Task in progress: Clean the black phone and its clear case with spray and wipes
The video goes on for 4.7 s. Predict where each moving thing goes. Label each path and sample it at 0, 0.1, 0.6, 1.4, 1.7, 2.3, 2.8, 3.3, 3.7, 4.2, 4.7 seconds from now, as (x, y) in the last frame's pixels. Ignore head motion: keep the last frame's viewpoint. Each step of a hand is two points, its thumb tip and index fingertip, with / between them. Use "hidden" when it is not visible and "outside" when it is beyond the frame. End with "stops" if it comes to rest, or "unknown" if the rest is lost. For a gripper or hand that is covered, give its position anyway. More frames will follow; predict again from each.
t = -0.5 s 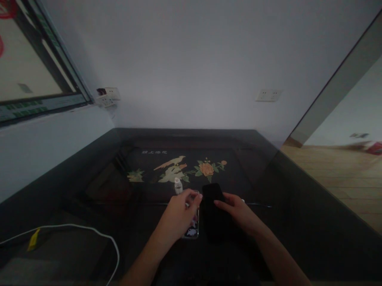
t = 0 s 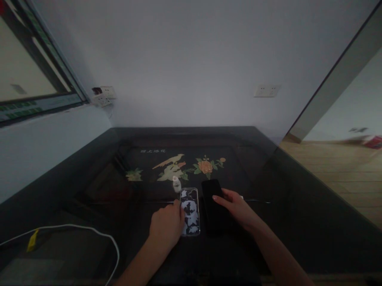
black smartphone: (215, 205) (215, 205) (216, 205) (213, 205) (210, 205) (210, 204) (212, 210) (213, 208) (212, 207) (207, 205) (207, 205)
clear patterned phone case: (190, 211) (192, 212) (200, 208) (204, 207) (207, 206) (208, 205) (212, 210) (213, 208) (212, 208) (207, 205) (207, 205)
left hand: (183, 209)/(180, 213) (184, 209)/(182, 213) (199, 201)/(196, 194) (205, 197)/(205, 198) (205, 197)/(203, 199) (203, 195)/(203, 197) (207, 198)/(207, 200) (208, 201)/(209, 206) (210, 236)/(211, 211) (215, 233)/(212, 206) (218, 232)/(213, 202)
right hand: (213, 197)/(210, 194) (213, 196)/(210, 193) (214, 195)/(211, 195) (215, 192)/(215, 196) (213, 194)/(216, 197) (215, 189)/(216, 192) (215, 189)/(211, 191) (216, 188)/(212, 191) (215, 188)/(212, 191) stops

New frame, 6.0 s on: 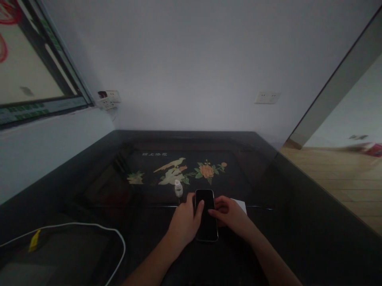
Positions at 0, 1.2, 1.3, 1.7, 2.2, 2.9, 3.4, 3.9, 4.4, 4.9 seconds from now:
left hand: (200, 201)/(199, 198) (196, 200)/(192, 195) (191, 196)/(189, 196) (182, 189)/(174, 202) (183, 191)/(171, 187) (182, 193)/(179, 190) stops
right hand: (208, 211)/(212, 206) (210, 214)/(210, 202) (210, 214)/(210, 202) (210, 214)/(211, 202) (214, 200)/(213, 202) (198, 194)/(198, 187) (179, 189)/(177, 183) (181, 187)/(179, 183) (180, 188)/(179, 184) (181, 187)/(177, 178)

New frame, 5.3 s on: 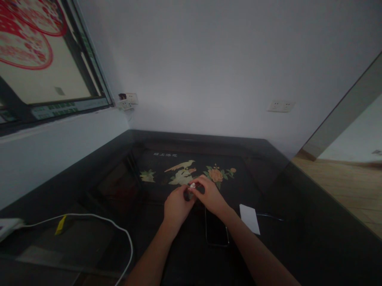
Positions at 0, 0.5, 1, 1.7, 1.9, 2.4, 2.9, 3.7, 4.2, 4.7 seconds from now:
left hand: (193, 195)/(191, 191) (193, 196)/(192, 193) (193, 195)/(193, 193) (193, 196)/(192, 192) (195, 196)/(191, 193) (211, 204)/(204, 209) (212, 209)/(203, 209) (225, 209)/(211, 198) stops
right hand: (191, 189)/(190, 185) (189, 190)/(192, 187) (189, 190)/(193, 185) (190, 191)/(191, 182) (202, 181)/(200, 176) (232, 187)/(229, 190) (227, 192)/(227, 198) stops

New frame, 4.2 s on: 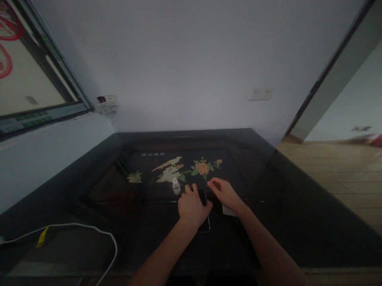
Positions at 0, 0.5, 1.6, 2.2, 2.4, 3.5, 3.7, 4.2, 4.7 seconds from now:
left hand: (208, 199)/(196, 190) (209, 199)/(195, 191) (181, 191)/(175, 182) (179, 190)/(176, 186) stops
right hand: (208, 183)/(208, 188) (208, 183)/(208, 188) (201, 182)/(203, 183) (173, 184)/(173, 183) (174, 185)/(170, 182) (174, 185)/(173, 183) (174, 185)/(170, 182) (175, 184)/(171, 182) (174, 176)/(169, 173)

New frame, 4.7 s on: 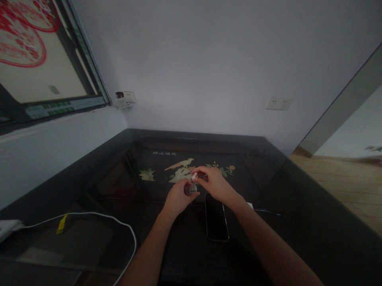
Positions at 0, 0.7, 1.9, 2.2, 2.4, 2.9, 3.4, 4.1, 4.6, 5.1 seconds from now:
white dropper cap: (195, 176) (241, 176) (250, 180) (248, 182) (247, 183) (242, 188) (242, 190) (253, 181) (230, 175) (198, 174)
white wipe: (250, 206) (250, 206) (246, 209) (240, 208) (234, 207) (238, 207) (237, 207) (243, 211) (236, 214) (236, 214)
left hand: (198, 194)/(192, 189) (195, 187)/(187, 177) (240, 217)/(244, 215) (237, 206)/(230, 206) (233, 206)/(228, 199) (232, 206)/(235, 197) (232, 206)/(234, 197) (235, 215)/(246, 206) (197, 188)/(190, 177) (196, 195)/(193, 185)
right hand: (195, 179)/(191, 175) (243, 174)/(240, 170) (255, 176)/(250, 174) (253, 176)/(248, 175) (251, 178)/(246, 176) (245, 183)/(239, 183) (244, 184)/(238, 187) (259, 175)/(252, 174) (234, 171)/(231, 170) (196, 173)/(195, 171)

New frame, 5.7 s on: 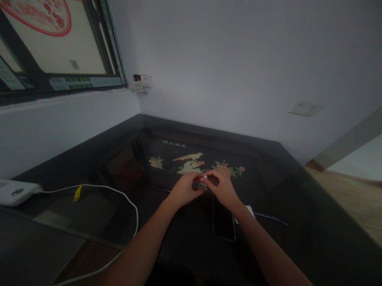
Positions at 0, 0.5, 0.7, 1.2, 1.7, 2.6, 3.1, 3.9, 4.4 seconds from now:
black smartphone: (223, 218) (223, 218) (223, 218) (223, 218) (226, 212) (235, 211) (233, 214) (237, 219) (239, 221)
clear patterned phone case: (223, 218) (223, 218) (223, 218) (223, 218) (226, 212) (235, 211) (233, 214) (237, 219) (239, 221)
left hand: (205, 189)/(205, 180) (205, 189)/(205, 180) (206, 189)/(205, 180) (206, 185)/(199, 179) (236, 215)/(217, 200) (237, 200)/(227, 196) (224, 193)/(223, 204) stops
right hand: (203, 180)/(202, 178) (203, 180)/(204, 178) (204, 181)/(203, 177) (225, 183)/(226, 188) (236, 192)/(242, 205) (232, 197)/(229, 203) (231, 202)/(227, 205) (236, 201)/(229, 209) (240, 202)/(230, 209)

